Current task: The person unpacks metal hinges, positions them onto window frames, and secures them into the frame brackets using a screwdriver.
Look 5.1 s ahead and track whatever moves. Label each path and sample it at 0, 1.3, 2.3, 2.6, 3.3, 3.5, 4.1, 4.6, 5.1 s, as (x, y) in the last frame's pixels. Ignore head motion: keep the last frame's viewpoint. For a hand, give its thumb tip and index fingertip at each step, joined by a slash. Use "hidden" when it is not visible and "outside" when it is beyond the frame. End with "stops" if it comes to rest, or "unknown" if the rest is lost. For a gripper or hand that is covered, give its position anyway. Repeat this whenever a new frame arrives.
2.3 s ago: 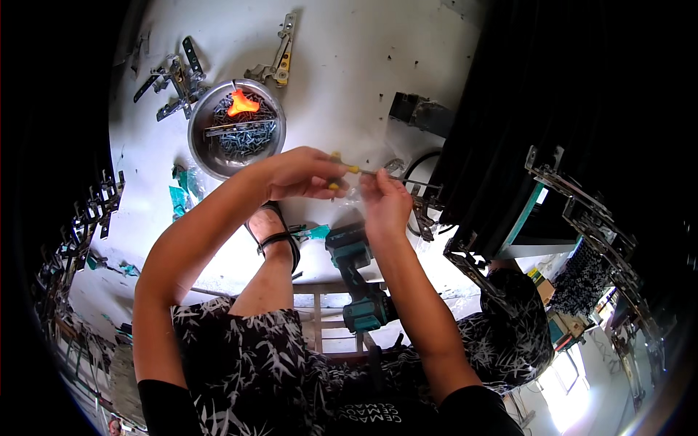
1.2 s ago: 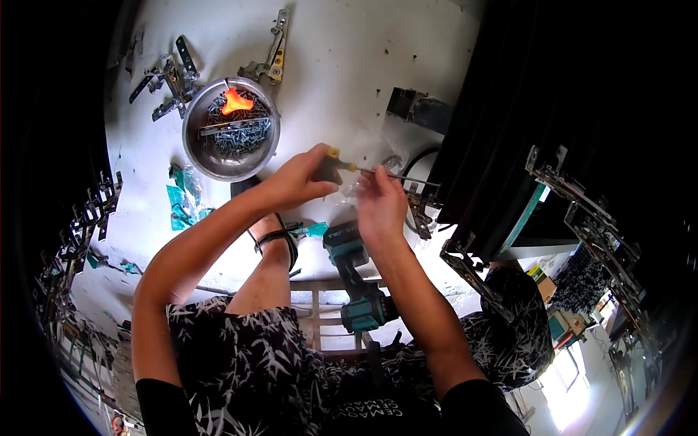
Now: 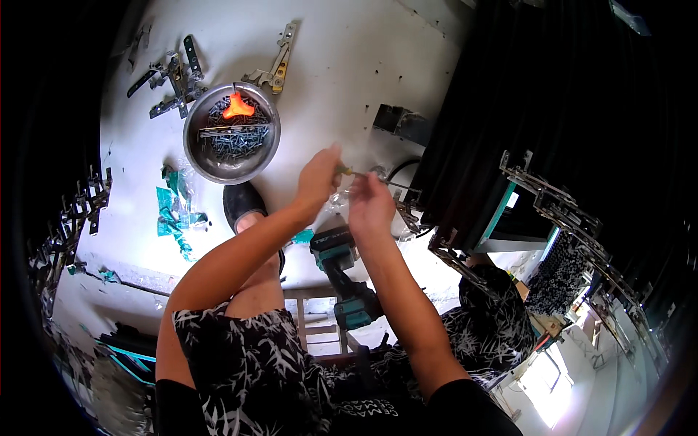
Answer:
yellow and green handled screwdriver: (362, 175) (306, 164) (455, 144) (444, 146) (437, 149) (447, 137) (451, 114) (458, 116) (461, 99)
left hand: (333, 145)/(340, 168) (286, 146)/(290, 154) (416, 113)/(415, 134) (412, 115)/(412, 133) unknown
right hand: (375, 173)/(369, 174) (334, 175)/(327, 166) unknown

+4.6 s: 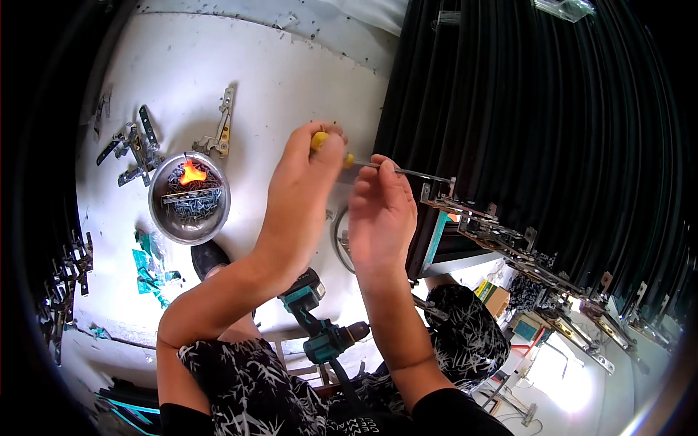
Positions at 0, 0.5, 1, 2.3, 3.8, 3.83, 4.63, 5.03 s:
yellow and green handled screwdriver: (366, 165) (367, 148) (361, 138) (481, 412) (504, 334) (502, 334) (499, 340) (500, 340)
metal folding hinge: (306, 234) (306, 234) (306, 234) (306, 234) (306, 234) (306, 234) (262, 302) (230, 285)
clear plastic hinge wrapper: (305, 234) (305, 234) (305, 234) (305, 234) (305, 234) (305, 234) (266, 298) (236, 285)
left hand: (332, 134)/(342, 141) (320, 96)/(329, 132) (329, 126)/(325, 123) outside (292, 241)/(282, 227) (289, 241)/(280, 228) (244, 281)/(249, 271) (209, 250)/(212, 265)
right hand: (393, 163)/(380, 156) (390, 154)/(377, 146) (363, 155)/(345, 152) (448, 420)/(469, 423) (486, 333)/(488, 336) (484, 333)/(487, 336) (482, 344)/(484, 344) (482, 341)/(486, 341)

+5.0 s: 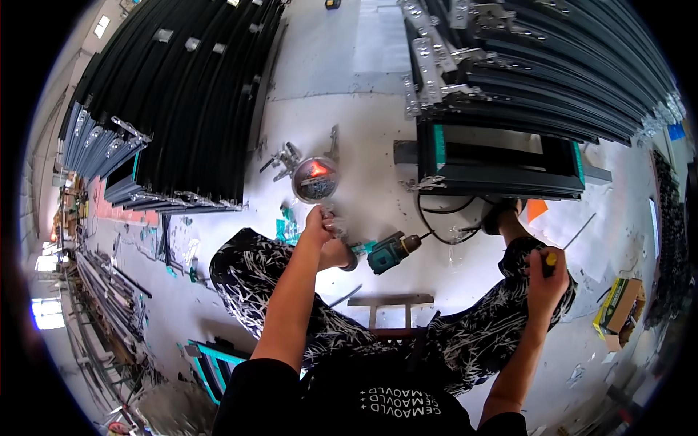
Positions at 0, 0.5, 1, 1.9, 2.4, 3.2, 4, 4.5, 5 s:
yellow and green handled screwdriver: (561, 252) (537, 231) (383, 277) (445, 287) (440, 281) (419, 285) (423, 267) (439, 272) (439, 289)
metal folding hinge: (332, 223) (344, 260) (345, 297) (422, 324) (394, 317) (384, 336) (385, 321) (387, 322) (383, 330)
clear plastic hinge wrapper: (336, 226) (347, 262) (323, 303) (238, 296) hidden hidden hidden hidden hidden
left hand: (323, 204)/(323, 211) (335, 275)/(329, 269) (329, 320)/(328, 309) (321, 298)/(286, 257) (387, 347)/(386, 330) (384, 337)/(381, 315) (372, 298)/(390, 282) (386, 293)/(398, 292) (385, 296)/(404, 294)
right hand: (535, 252)/(542, 254) (509, 236)/(516, 238) (368, 290)/(371, 276) (423, 297)/(423, 282) (392, 303)/(400, 295) (375, 311)/(390, 311) (376, 280)/(397, 290) (393, 283)/(403, 290) (388, 301)/(408, 303)

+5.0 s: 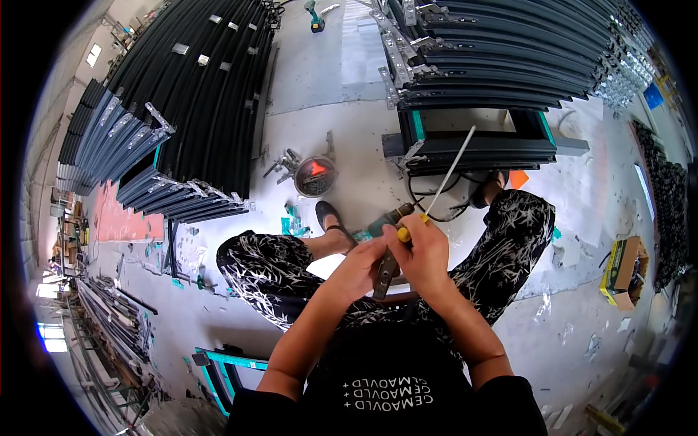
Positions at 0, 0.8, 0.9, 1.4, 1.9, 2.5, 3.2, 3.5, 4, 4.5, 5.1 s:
yellow and green handled screwdriver: (428, 213) (347, 323) (355, 317) (425, 231) (478, 208) (469, 187) (288, 191) (239, 147) (232, 31) hidden hidden
metal folding hinge: (386, 270) (374, 288) (368, 286) (370, 270) (246, 220) (281, 201) (220, 259) (137, 164) hidden hidden hidden
left hand: (384, 236)/(401, 237) (378, 270)/(373, 281) (374, 265)/(370, 271) (372, 277)/(374, 258) (237, 228)/(239, 211) (270, 211)/(272, 199) (219, 262)/(223, 262) (142, 158)/(144, 161) unknown
right hand: (386, 229)/(403, 230) (357, 349)/(361, 346) (361, 349)/(361, 344) (382, 276)/(406, 271) (487, 237)/(491, 233) (489, 211)/(482, 206) (280, 210)/(283, 192) (230, 169)/(231, 156) (222, 43)/(229, 25) unknown

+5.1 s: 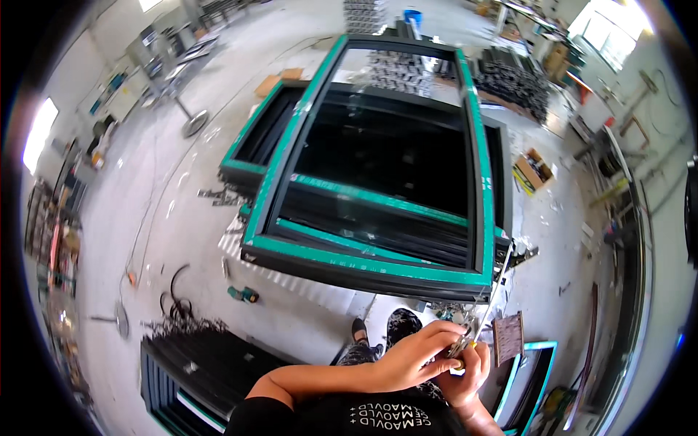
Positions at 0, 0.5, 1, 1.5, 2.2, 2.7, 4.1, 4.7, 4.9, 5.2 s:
yellow and green handled screwdriver: (479, 331) (471, 339) (490, 307) (504, 317) (483, 321) (488, 323) (320, 343) (306, 366) (316, 369) (315, 376)
metal folding hinge: (462, 338) (467, 338) (472, 309) (489, 326) (475, 333) (477, 326) (315, 340) (300, 368) stops
black window frame with green tape: (376, 158) (376, 158) (376, 158) (396, 147) (392, 147) (394, 147) (371, 162) (374, 191) (374, 193) (380, 193)
left hand: (455, 367)/(461, 344) (454, 360)/(452, 344) (415, 267)/(411, 254) (390, 256)/(381, 261) (376, 255)/(368, 261) (380, 257)/(373, 263) (296, 244)/(296, 245) stops
right hand: (445, 353)/(463, 346) (453, 342)/(465, 337) (468, 324)/(479, 322) (484, 332)/(501, 324) (470, 338)/(480, 330) (477, 339)/(483, 333) (305, 352)/(314, 347) (276, 369)/(303, 366) (284, 374)/(311, 370) (289, 373)/(295, 373)

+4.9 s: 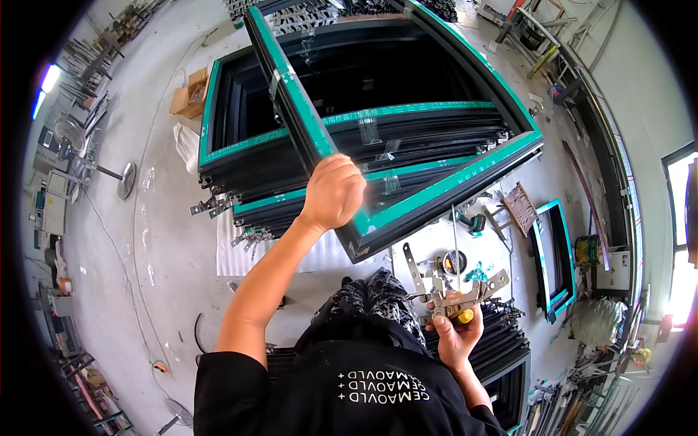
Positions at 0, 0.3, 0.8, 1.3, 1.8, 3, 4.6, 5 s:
yellow and green handled screwdriver: (459, 288) (455, 300) (345, 313) (322, 301) (316, 297) (312, 333) (293, 278) (289, 284)
metal folding hinge: (450, 299) (446, 300) (321, 304) (296, 294) (292, 294) (347, 269) stops
black window frame with green tape: (387, 109) (398, 108) (386, 103) (386, 118) (388, 120) (369, 118) (374, 126) (372, 120)
left hand: (362, 184)/(359, 188) (361, 185)/(358, 187) (380, 200)/(370, 199) (381, 197)/(368, 196) (379, 194)/(367, 194) (356, 239)/(378, 201) (356, 226)/(379, 200) (354, 223)/(379, 196)
right hand: (436, 318)/(450, 295) (428, 319)/(437, 312) (314, 308)/(323, 309) (296, 295)/(304, 291) (292, 287)/(301, 287) (299, 325)/(301, 324) (281, 271)/(302, 276) (268, 278)/(285, 268)

